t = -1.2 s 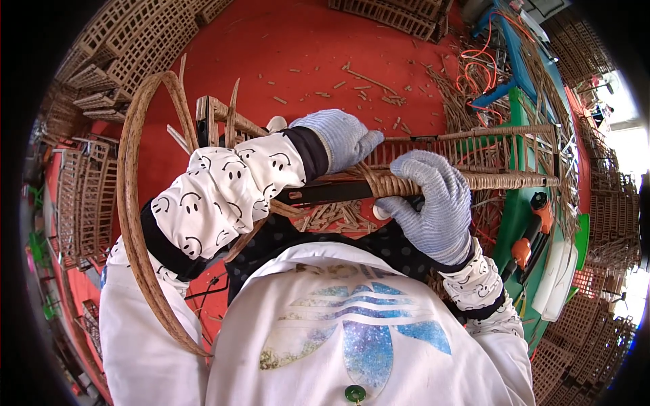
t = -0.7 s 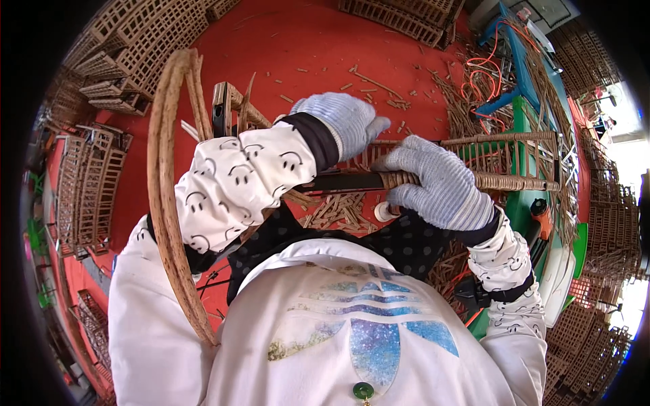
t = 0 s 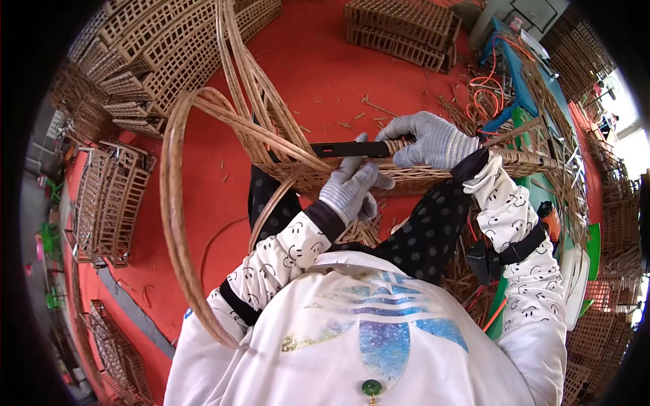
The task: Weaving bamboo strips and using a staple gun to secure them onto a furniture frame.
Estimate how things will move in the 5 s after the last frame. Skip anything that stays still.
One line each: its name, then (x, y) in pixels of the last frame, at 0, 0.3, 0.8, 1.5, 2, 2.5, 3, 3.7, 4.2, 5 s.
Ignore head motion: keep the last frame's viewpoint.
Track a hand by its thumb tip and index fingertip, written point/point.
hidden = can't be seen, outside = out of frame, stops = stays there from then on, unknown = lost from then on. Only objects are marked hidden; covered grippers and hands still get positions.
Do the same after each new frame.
woven lattice furniture frame: (391, 167) (399, 166) (398, 168) (402, 157) (446, 143) (461, 142) (459, 124) (462, 117) stops
bunch of long bamboo strips: (229, 117) (226, 131) (221, 124) (240, 94) (267, 61) (298, 46) (332, 35) (339, 34) (346, 37) (348, 40)
orange staple gun: (548, 221) (548, 221) (548, 221) (548, 221) (548, 221) (555, 233) (545, 234) (496, 177) (455, 155) (462, 153)
left hand: (375, 165)/(372, 146) (376, 154)/(376, 163) (387, 160)/(393, 172) (380, 153)/(377, 141) (407, 127)/(399, 108) (413, 113)/(393, 103) (432, 88)/(414, 90) (437, 86)/(421, 95) (434, 83)/(423, 95) (436, 79)/(419, 95)
right hand: (397, 162)/(381, 139) (395, 164)/(380, 142) (394, 165)/(382, 146) (391, 155)/(389, 131) (433, 132)/(443, 107) (531, 237)/(550, 236) (528, 240)/(550, 241) (457, 193)/(481, 175) (455, 170)/(444, 152) (452, 174)/(442, 152)

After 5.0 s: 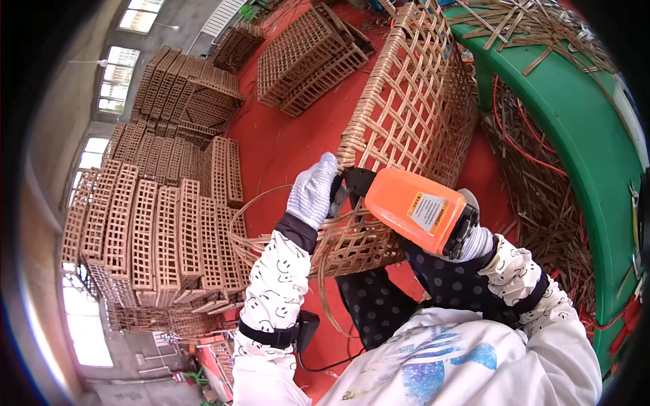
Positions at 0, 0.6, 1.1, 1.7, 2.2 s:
woven lattice furniture frame: (396, 142) (403, 151) (411, 135) (404, 181) (374, 233)
bunch of long bamboo strips: (242, 244) (249, 251) (247, 240) (227, 262) (246, 271)
orange staple gun: (416, 211) (553, 178) (604, 135) stops
yellow-handled pliers: (635, 208) (635, 208) (635, 208) (640, 201) (468, 146)
left hand: (329, 154)/(340, 182) (334, 152)/(340, 187) (358, 167)/(338, 171) (334, 216)/(312, 212) (344, 255)/(318, 232)
right hand: (438, 219)/(410, 208) (522, 204)/(534, 150) (593, 141)/(604, 128) unknown

